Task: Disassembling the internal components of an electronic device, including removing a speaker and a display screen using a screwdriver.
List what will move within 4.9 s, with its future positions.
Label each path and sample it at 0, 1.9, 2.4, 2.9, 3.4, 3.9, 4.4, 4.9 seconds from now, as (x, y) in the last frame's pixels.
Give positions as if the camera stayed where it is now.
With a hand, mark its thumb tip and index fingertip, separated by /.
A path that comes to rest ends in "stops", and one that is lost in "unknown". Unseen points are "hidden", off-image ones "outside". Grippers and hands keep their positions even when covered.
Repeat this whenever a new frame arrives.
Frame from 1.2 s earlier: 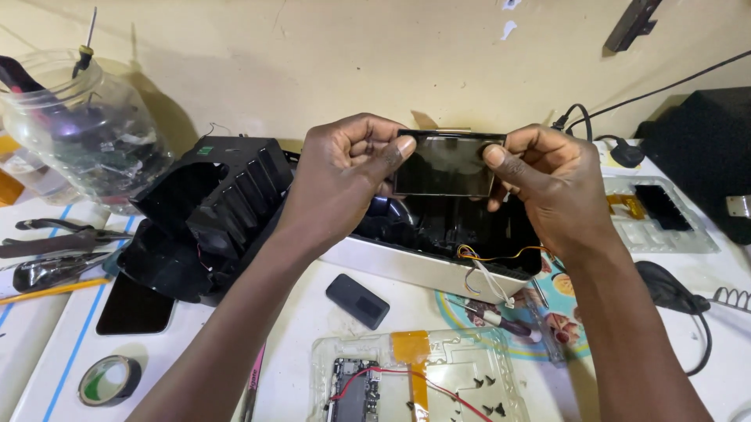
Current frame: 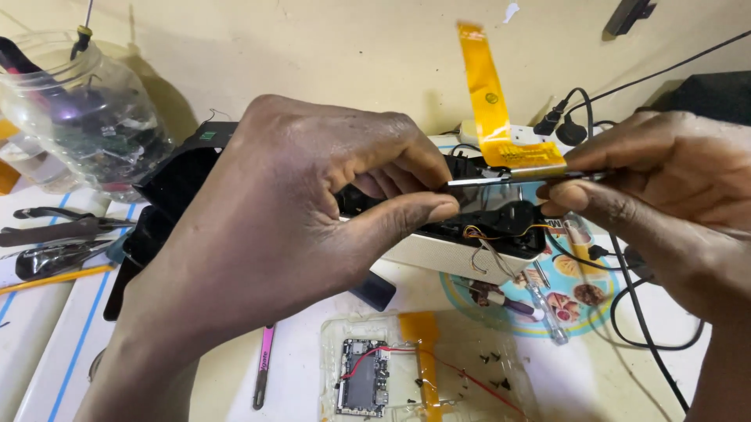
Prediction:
display screen with orange ribbon cable: (522, 178) (693, 169) (650, 177) (656, 179) (662, 181) (670, 184) stops
open white projector body with black internals: (452, 234) (452, 234) (452, 234) (452, 234) (428, 202) (431, 208) (422, 202) (417, 198)
left hand: (458, 205)/(439, 197) (276, 136)/(284, 111) (441, 324)/(449, 203) (400, 137)/(401, 109) (393, 168)/(375, 121) (401, 162)/(374, 145) (383, 150)/(358, 146) (363, 145)/(359, 142)
right hand: (563, 193)/(576, 164) (685, 188)/(700, 177) (650, 201)/(663, 200) (617, 107)/(616, 109) (540, 167)/(534, 167) (573, 302)/(562, 298) (545, 269)/(545, 256) (549, 240)/(547, 227)

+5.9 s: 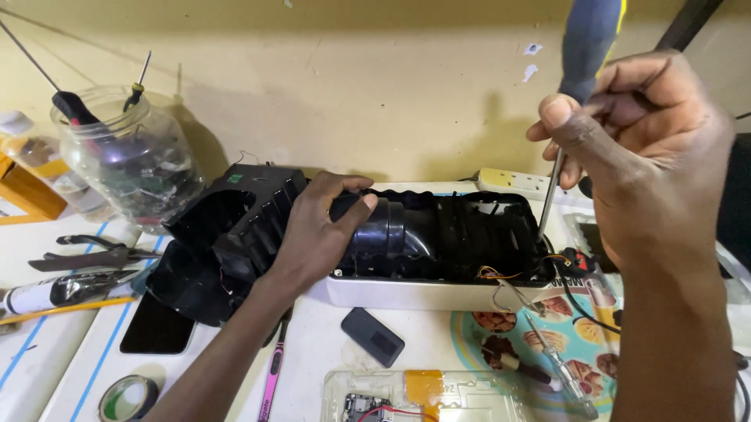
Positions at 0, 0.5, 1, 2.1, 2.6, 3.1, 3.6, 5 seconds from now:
blue and yellow screwdriver: (573, 100) (588, 99) (543, 111) (515, 133) (513, 136) (518, 148) (518, 139) (516, 149)
left hand: (372, 199)/(374, 183) (458, 214)/(461, 199) (493, 236)/(473, 248) (481, 250)/(473, 256) (481, 251)/(473, 258) (481, 242)/(485, 251) (479, 242)/(483, 257) (475, 248)/(487, 252)
right hand: (546, 103)/(595, 91) (567, 93)/(604, 64) (519, 116)/(551, 93) (488, 137)/(518, 119) (481, 149)/(531, 128) (507, 168)/(483, 132) (474, 113)/(490, 89) (607, 43)/(510, 83)

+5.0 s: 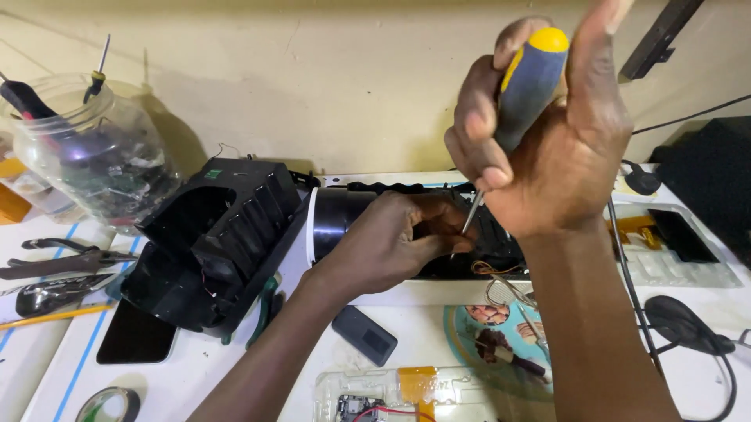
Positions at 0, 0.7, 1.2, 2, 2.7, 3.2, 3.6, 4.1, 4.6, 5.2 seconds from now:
blue and yellow screwdriver: (507, 141) (497, 139) (489, 151) (483, 138) (580, 108) (583, 108) (586, 107) (620, 100) (581, 104) (573, 94)
left hand: (463, 243)/(475, 246) (444, 271)/(454, 255) (448, 267)/(436, 251) (442, 267)/(443, 260) (454, 266)/(445, 260) (455, 271)/(444, 256) (466, 260)/(444, 256) (479, 394)/(485, 396) (500, 418)/(490, 404) (436, 175)/(439, 168)
right hand: (611, 18)/(499, 66) (460, 198)/(463, 196) (461, 221)/(478, 207) (455, 206)/(453, 188) (508, 168)/(522, 165) (506, 171)/(516, 160) (503, 167)/(526, 164) (531, 160)/(547, 151) (522, 152)/(514, 143) (521, 122)/(506, 135)

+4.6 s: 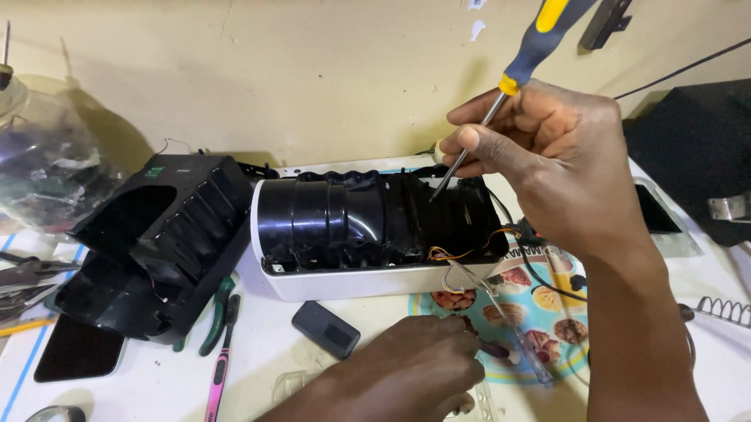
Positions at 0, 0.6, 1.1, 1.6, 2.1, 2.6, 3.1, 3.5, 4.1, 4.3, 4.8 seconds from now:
blue and yellow screwdriver: (516, 75) (515, 67) (459, 54) (438, 61) (435, 59) (407, 43) (388, 45) (370, 45) (399, 48) (411, 43) (422, 52)
left hand: (463, 405)/(454, 392) (385, 160)/(389, 153) (409, 151)/(410, 154) (404, 155)/(395, 166) (402, 143)/(398, 155) (392, 147)/(397, 158) (408, 136)/(379, 141) (381, 144)/(404, 148) (412, 141)/(375, 161) (403, 149)/(389, 170) (395, 157)/(396, 167)
right hand: (460, 130)/(455, 121) (464, 99)/(454, 114) (420, 89)/(428, 116) (407, 94)/(406, 112) (405, 100)/(399, 108) outside outside/(359, 14) (365, 35)/(347, 32) (378, 98)/(391, 101) (387, 98)/(390, 114) (390, 121)/(402, 110)

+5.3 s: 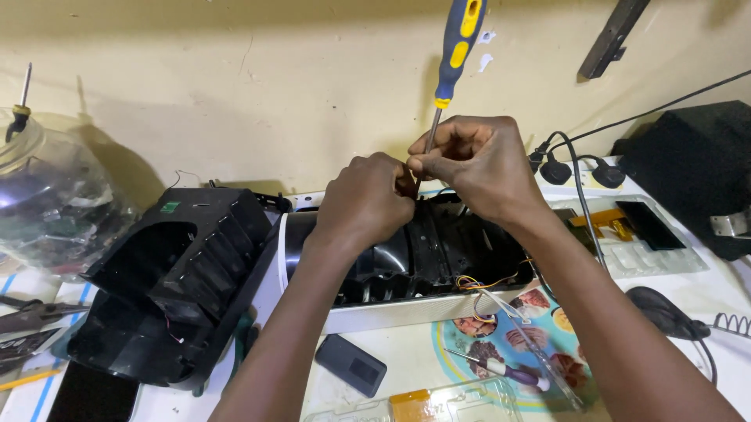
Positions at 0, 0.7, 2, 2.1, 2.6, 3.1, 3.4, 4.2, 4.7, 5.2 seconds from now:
blue and yellow screwdriver: (445, 90) (430, 81) outside outside outside (685, 90) (589, 131) (560, 140) (555, 143) (563, 154)
left hand: (407, 200)/(405, 205) (405, 204)/(406, 212) (420, 174)/(407, 181) (457, 218)/(451, 232) outside/(485, 416) (523, 343)/(508, 291) (506, 334)/(480, 331) (500, 320)/(484, 327) (503, 321)/(485, 323) (510, 243)/(529, 245)
right hand: (409, 164)/(414, 149) (411, 153)/(413, 137) (671, 129)/(696, 104) (747, 105)/(716, 107) (656, 127)/(629, 121) (612, 133)/(598, 151) (539, 178)/(540, 199) (518, 188)/(522, 206) (511, 193)/(516, 208) (512, 210)/(520, 217)

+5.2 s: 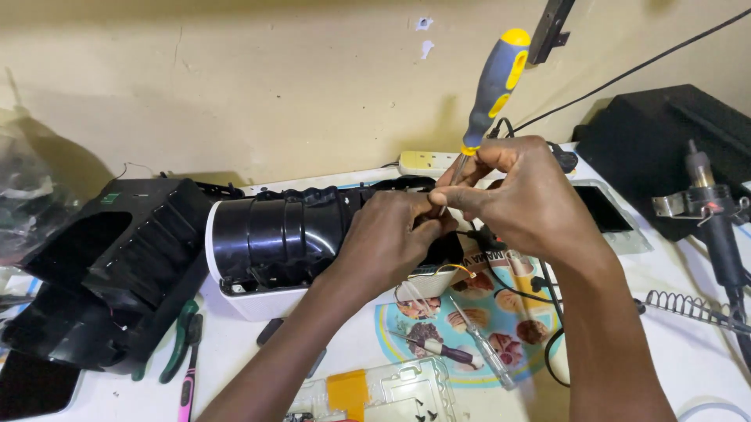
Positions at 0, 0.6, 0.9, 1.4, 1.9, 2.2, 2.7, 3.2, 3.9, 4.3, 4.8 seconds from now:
blue and yellow screwdriver: (475, 135) (482, 139) (477, 148) (475, 135) (474, 140) (483, 138) (448, 131) (465, 134) (455, 140) (463, 137) (476, 142)
left hand: (436, 224)/(456, 225) (452, 225)/(447, 237) (455, 213)/(453, 227) (451, 208)/(449, 220) (453, 214)/(440, 232) (450, 212)/(452, 223) (442, 214)/(417, 212) (446, 220)/(440, 202) (422, 241)/(426, 214) (421, 248)/(418, 252) (422, 252)/(422, 244)
right hand: (431, 191)/(439, 197) (466, 123)/(455, 93) (495, 136)/(453, 126) (489, 31)/(461, 42) (542, 45)/(464, 49) (584, 55)/(497, 72) (404, 178)/(411, 154) (441, 180)/(445, 172) (434, 197)/(430, 181) (431, 200)/(445, 189) (444, 204)/(454, 198)

